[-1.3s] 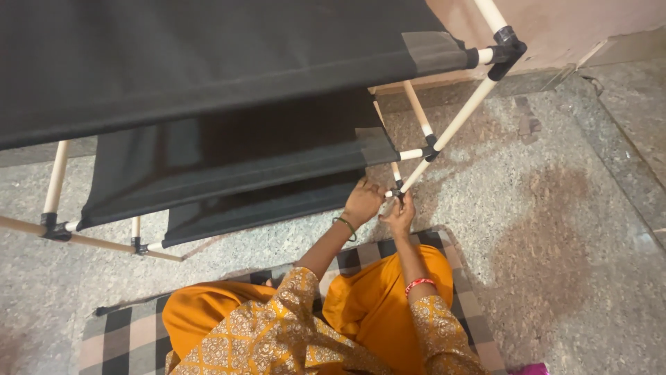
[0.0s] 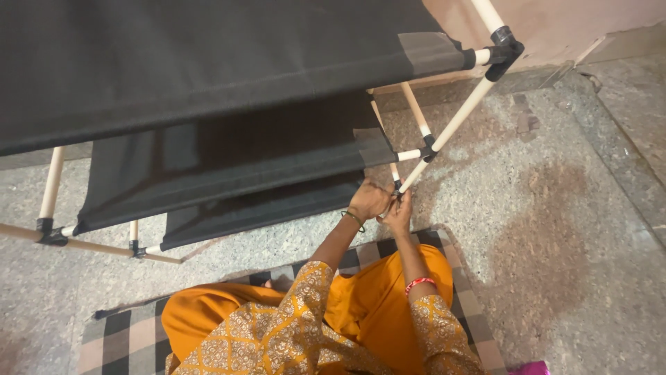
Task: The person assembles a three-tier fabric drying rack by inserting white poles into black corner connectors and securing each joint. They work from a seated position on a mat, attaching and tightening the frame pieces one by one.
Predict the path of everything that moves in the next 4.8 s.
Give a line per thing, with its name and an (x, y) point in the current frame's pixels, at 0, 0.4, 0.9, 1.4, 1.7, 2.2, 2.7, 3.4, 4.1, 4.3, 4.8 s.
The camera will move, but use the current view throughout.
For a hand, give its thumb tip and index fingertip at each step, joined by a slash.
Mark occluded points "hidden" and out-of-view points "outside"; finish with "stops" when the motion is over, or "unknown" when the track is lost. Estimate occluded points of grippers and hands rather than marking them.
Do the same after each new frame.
left hand: (392, 199)/(387, 190) (390, 202)/(382, 196) (400, 197)/(389, 193) (396, 200)/(386, 193) (386, 199)/(379, 192) (387, 198)/(378, 195) (388, 199)/(379, 194) (363, 199)/(367, 183) (360, 201)/(364, 182) (339, 210)/(340, 189) (216, 239)/(209, 220)
right hand: (392, 195)/(402, 179) (389, 197)/(401, 181) (380, 201)/(402, 178) (389, 197)/(401, 180) (393, 198)/(401, 180) (400, 194)/(404, 187) (399, 194)/(405, 185) (390, 198)/(402, 183) (395, 203)/(415, 187) (383, 210)/(398, 192) (364, 215)/(370, 194)

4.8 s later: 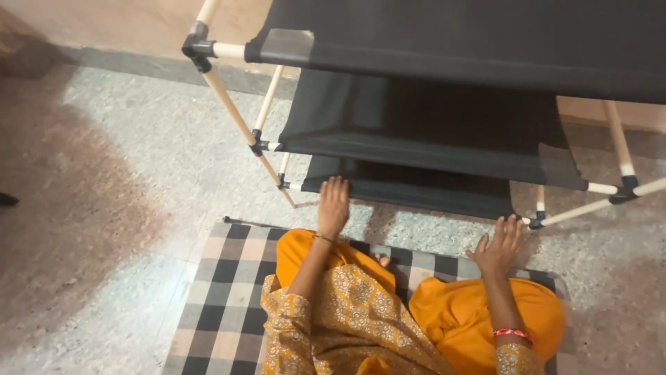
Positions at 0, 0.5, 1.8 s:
right hand: (484, 234)/(501, 216) (392, 230)/(401, 199) (370, 220)/(378, 188)

